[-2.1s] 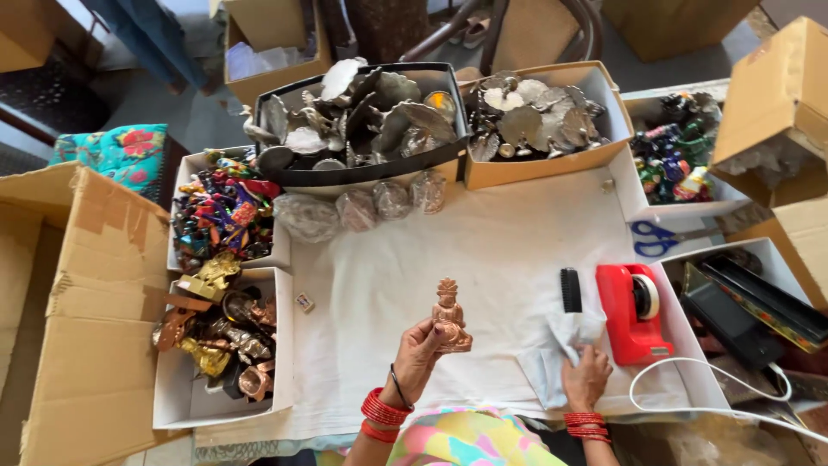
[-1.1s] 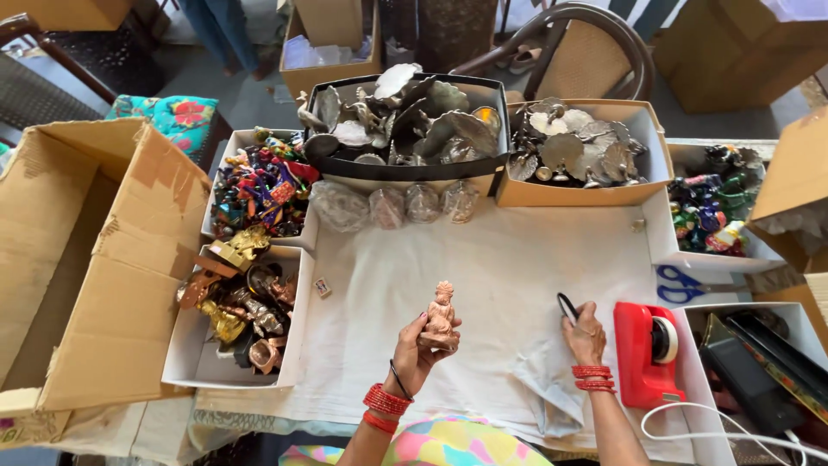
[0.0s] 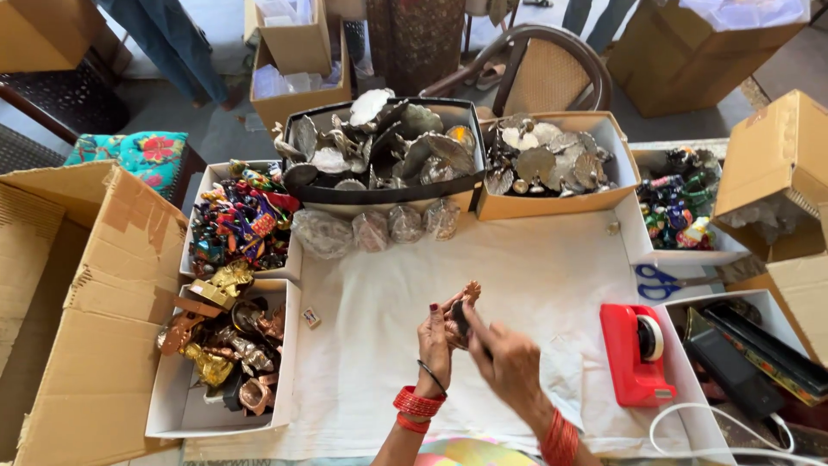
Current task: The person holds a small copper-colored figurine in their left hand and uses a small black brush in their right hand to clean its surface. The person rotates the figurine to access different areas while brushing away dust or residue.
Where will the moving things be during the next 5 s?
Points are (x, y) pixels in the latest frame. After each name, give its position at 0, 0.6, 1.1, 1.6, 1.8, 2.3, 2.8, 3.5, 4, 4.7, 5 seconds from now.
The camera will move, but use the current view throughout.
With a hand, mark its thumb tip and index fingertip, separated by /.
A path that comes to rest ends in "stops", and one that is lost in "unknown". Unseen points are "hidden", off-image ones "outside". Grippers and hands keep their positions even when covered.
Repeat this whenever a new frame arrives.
small copper-colored seated figurine: (461, 312) (460, 313) (459, 316) (461, 323) (463, 328) (464, 330) (468, 330) (470, 333) (474, 335) stops
small black brush: (462, 320) (479, 317) (469, 323) (462, 329) (471, 320) (477, 314) (483, 306) (458, 309) (460, 320) (478, 324) (479, 320)
left hand: (433, 305)/(462, 293) (435, 303)/(462, 291) (435, 308)/(462, 295) (437, 313)/(464, 299) (439, 312)/(466, 299) (441, 313)/(467, 301) (438, 317)/(468, 305) (448, 319)/(472, 304) (453, 321)/(477, 309) stops
right hand: (473, 335)/(468, 304) (486, 336)/(474, 306) (490, 330)/(475, 302) (489, 334)/(473, 306) (494, 329)/(478, 305) (495, 327)/(480, 304) (524, 327)/(508, 300) (496, 336)/(478, 313) (496, 341)/(475, 319) (502, 340)/(485, 315) (502, 336)/(484, 315)

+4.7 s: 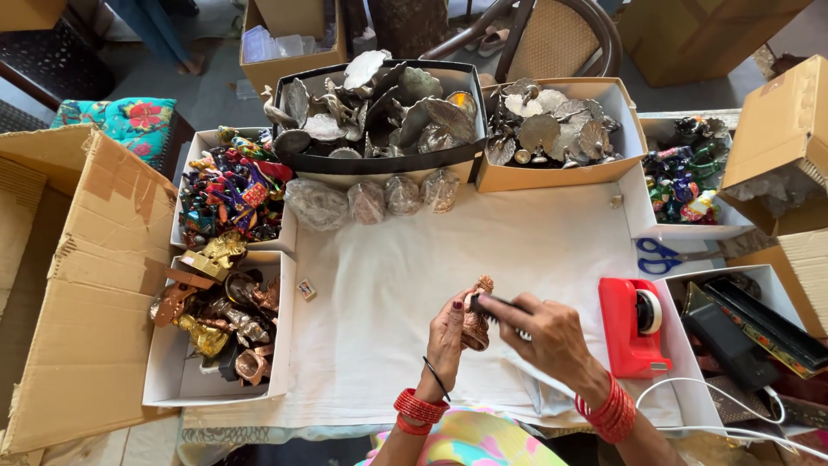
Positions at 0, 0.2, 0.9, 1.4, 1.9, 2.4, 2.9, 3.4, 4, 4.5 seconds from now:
small copper-colored seated figurine: (475, 317) (474, 318) (471, 315) (473, 316) (477, 311) (493, 306) (499, 311) (501, 311) (500, 315) (483, 295)
small black brush: (492, 312) (493, 309) (493, 307) (492, 313) (494, 310) (508, 311) (522, 307) (533, 307) (524, 302) (524, 304)
left hand: (454, 301)/(478, 286) (453, 301)/(475, 287) (454, 301)/(475, 287) (452, 299)/(477, 288) (460, 294)/(481, 284) (475, 292)/(497, 284) (483, 293)/(502, 286) (487, 291)/(506, 282) (483, 295)/(503, 287) (459, 290)/(483, 281)
right hand: (504, 318)/(486, 293) (503, 315)/(486, 293) (502, 321)/(480, 296) (502, 326)/(480, 303) (505, 321)/(483, 298) (520, 319)/(504, 293) (531, 313)/(516, 288) (540, 316)/(526, 292) (534, 312)/(518, 288) (537, 320)/(531, 289)

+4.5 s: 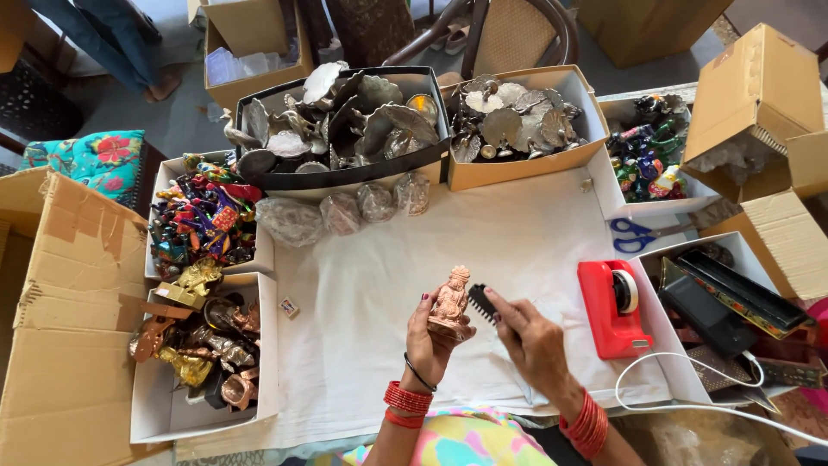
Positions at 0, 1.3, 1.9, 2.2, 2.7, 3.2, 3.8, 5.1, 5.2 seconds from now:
small copper-colored seated figurine: (450, 299) (453, 304) (450, 309) (453, 316) (453, 314) (445, 310) (452, 317) (440, 317) (447, 316)
small black brush: (485, 306) (484, 303) (473, 322) (477, 296) (482, 312) (474, 315) (475, 284) (469, 289) (474, 282)
left hand: (425, 297)/(450, 286) (428, 300)/(452, 287) (429, 302)/(450, 285) (435, 302)/(456, 289) (436, 299)/(458, 293) (424, 296)/(432, 301) (433, 301)/(443, 300) (419, 301)/(429, 299) (426, 300)/(436, 301)
right hand: (500, 320)/(490, 291) (488, 323)/(479, 294) (479, 337)/(468, 308) (482, 316)/(471, 286) (487, 327)/(474, 301) (480, 333)/(467, 305) (478, 303)/(471, 275) (474, 310)/(466, 281) (483, 303)/(478, 272)

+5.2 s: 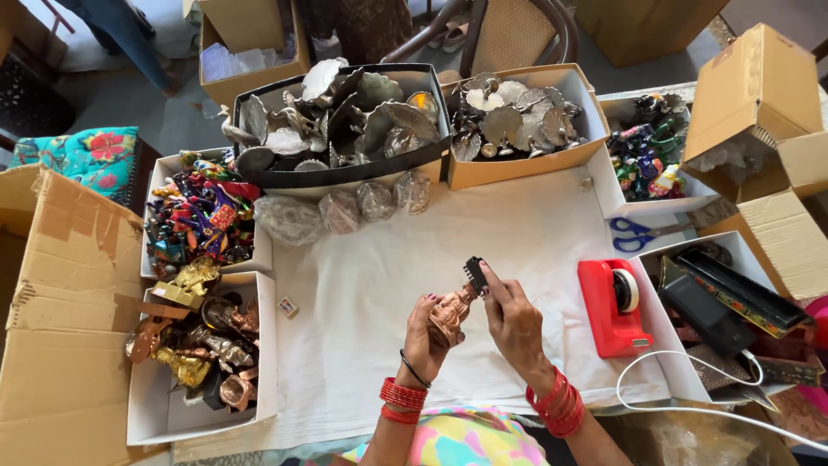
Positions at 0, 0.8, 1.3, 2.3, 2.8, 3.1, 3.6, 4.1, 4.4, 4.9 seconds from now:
small copper-colored seated figurine: (452, 312) (446, 309) (447, 302) (455, 301) (446, 301) (438, 302) (430, 299) (433, 300) (446, 298) (437, 308)
small black brush: (479, 277) (459, 308) (435, 313) (445, 315) (448, 317) (456, 332) (453, 331) (447, 331) (423, 312) (438, 289)
left hand: (430, 295)/(440, 297) (415, 290)/(440, 294) (407, 292)/(437, 294) (415, 292)/(445, 294) (422, 292)/(445, 292) (405, 290)/(433, 293) (398, 291)/(424, 291) (411, 294)/(435, 291) (424, 295)/(458, 288) (423, 293)/(447, 286)
right hand: (488, 298)/(483, 267) (466, 326)/(458, 297) (449, 332)/(439, 305) (452, 332)/(443, 304) (453, 334)/(447, 308) (460, 349)/(450, 326) (459, 348)/(448, 322) (453, 348)/(440, 327) (437, 332)/(420, 306) (448, 311)/(439, 282)

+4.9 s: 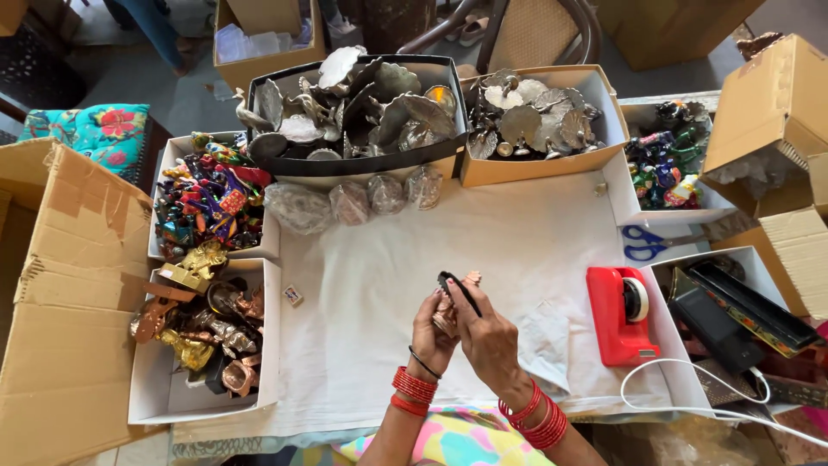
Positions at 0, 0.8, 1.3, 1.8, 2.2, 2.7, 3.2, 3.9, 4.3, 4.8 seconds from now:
small copper-colored seated figurine: (449, 307) (444, 302) (448, 303) (457, 304) (440, 303) (456, 298) (456, 300) (471, 302) (469, 301) (464, 303)
small black brush: (454, 289) (459, 313) (457, 315) (445, 310) (437, 325) (460, 325) (461, 324) (434, 309) (448, 318) (449, 324)
left hand: (436, 291)/(460, 285) (424, 292)/(447, 286) (428, 287)/(464, 287) (433, 288)/(467, 291) (417, 292)/(443, 289) (430, 286)/(472, 281) (429, 292)/(460, 294) (440, 296)/(471, 299) (435, 294)/(456, 302) (431, 296)/(462, 299)
right hand: (463, 311)/(455, 281) (465, 332)/(456, 307) (465, 333)/(453, 312) (455, 333)/(441, 306) (454, 346)/(442, 320) (464, 348)/(450, 327) (469, 347)/(456, 323) (447, 332)/(437, 307) (457, 339)/(447, 315) (459, 344)/(445, 320)

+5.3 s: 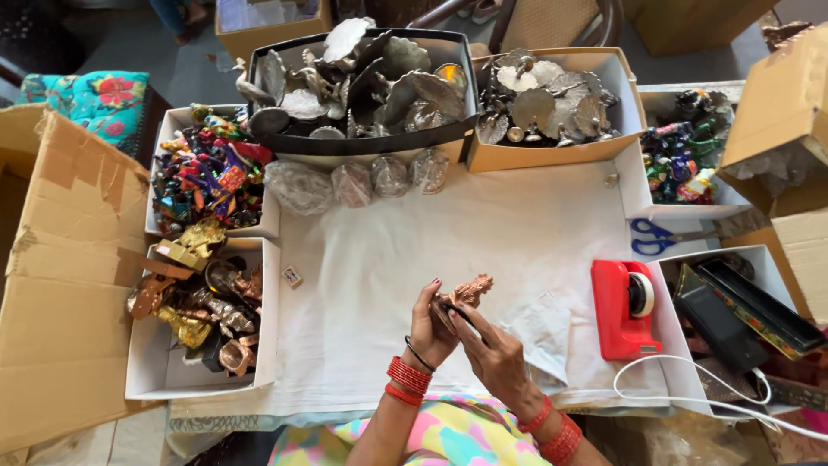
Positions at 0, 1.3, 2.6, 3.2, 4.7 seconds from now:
small copper-colored seated figurine: (463, 296) (445, 296) (457, 306) (475, 307) (464, 289)
small black brush: (457, 315) (457, 301) (464, 294) (458, 303) (444, 296)
left hand: (434, 280)/(475, 280) (416, 278)/(456, 277) (435, 278)/(477, 279) (436, 278)/(494, 294) (425, 276)/(473, 275)
right hand: (464, 337)/(453, 314) (462, 324)/(454, 297) (470, 314)/(464, 289) (467, 324)/(457, 301) (460, 321)/(445, 291)

